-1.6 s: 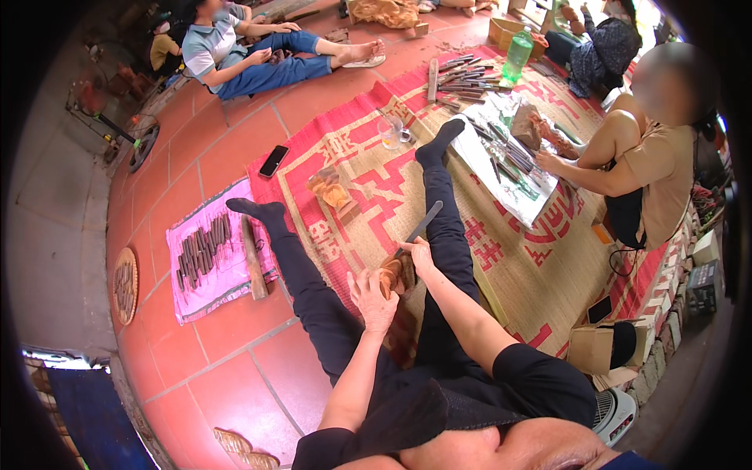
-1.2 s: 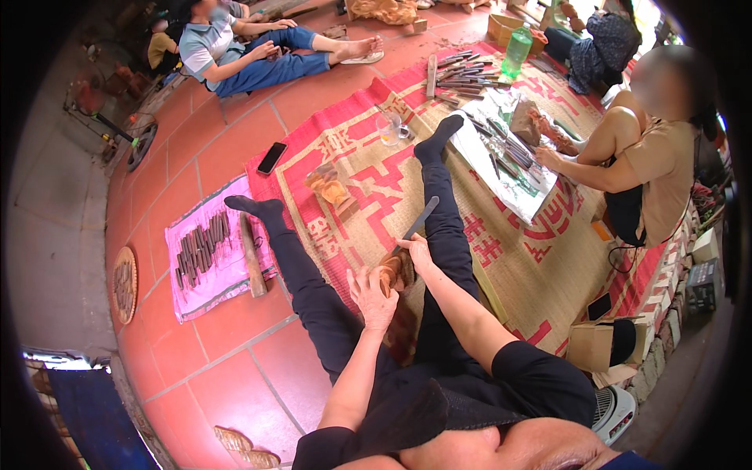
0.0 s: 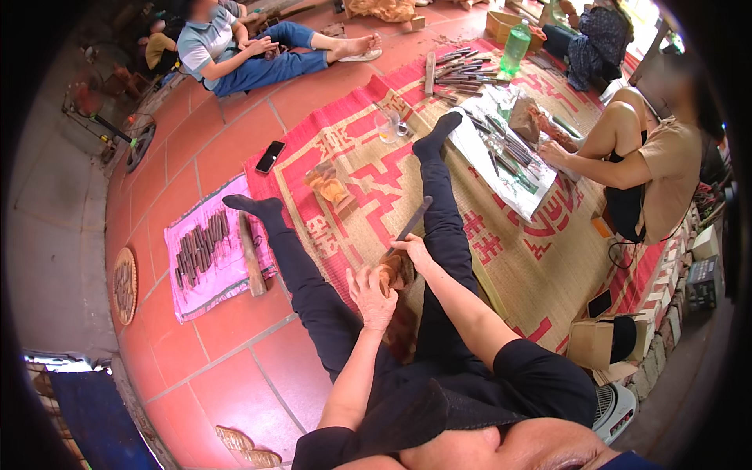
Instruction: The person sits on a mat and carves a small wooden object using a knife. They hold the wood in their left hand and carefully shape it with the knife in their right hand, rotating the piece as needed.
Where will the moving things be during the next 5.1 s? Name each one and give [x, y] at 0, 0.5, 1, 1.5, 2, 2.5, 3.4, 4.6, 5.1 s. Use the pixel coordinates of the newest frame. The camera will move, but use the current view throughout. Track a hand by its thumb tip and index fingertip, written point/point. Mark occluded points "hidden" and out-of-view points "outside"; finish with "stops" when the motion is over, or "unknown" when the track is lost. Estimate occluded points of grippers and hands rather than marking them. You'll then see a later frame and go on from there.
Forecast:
left hand: [391, 290]/[380, 268] [385, 290]/[373, 268] [385, 288]/[372, 266] [383, 287]/[370, 266] [378, 288]/[363, 268] [377, 288]/[359, 269] [370, 286]/[350, 268] [378, 285]/[363, 265] [382, 286]/[364, 266]

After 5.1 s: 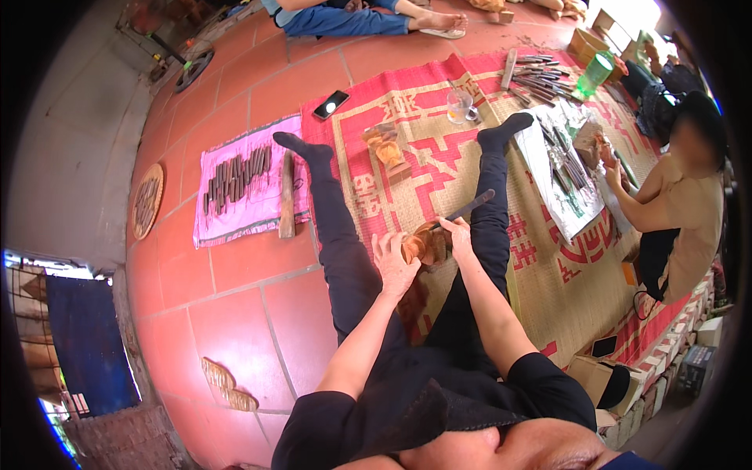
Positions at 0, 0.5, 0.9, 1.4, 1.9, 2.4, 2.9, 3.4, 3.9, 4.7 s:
carved wooden figurine: [425, 244] [419, 245] [420, 243] [420, 253] [417, 253] [416, 247] [418, 248] [417, 247] [412, 242] [412, 252]
long flat carving knife: [464, 210] [471, 207] [487, 205] [473, 209] [463, 215] [465, 219] [465, 218] [467, 220] [470, 220] [462, 222]
left hand: [416, 260]/[405, 235] [414, 260]/[383, 231] [409, 262]/[406, 227] [414, 282]/[404, 245] [416, 286]/[396, 247] [414, 268]/[384, 231] [416, 271]/[386, 233] [413, 268]/[383, 233] [409, 258]/[379, 231] [404, 262]/[372, 240]
right hand: [442, 222]/[442, 220] [448, 216]/[449, 215] [460, 216]/[461, 216] [448, 224]/[449, 222] [439, 232]/[438, 230] [438, 230]/[436, 231] [439, 229]/[437, 230] [439, 231]/[438, 231] [442, 226]/[440, 226] [431, 233]/[430, 230]

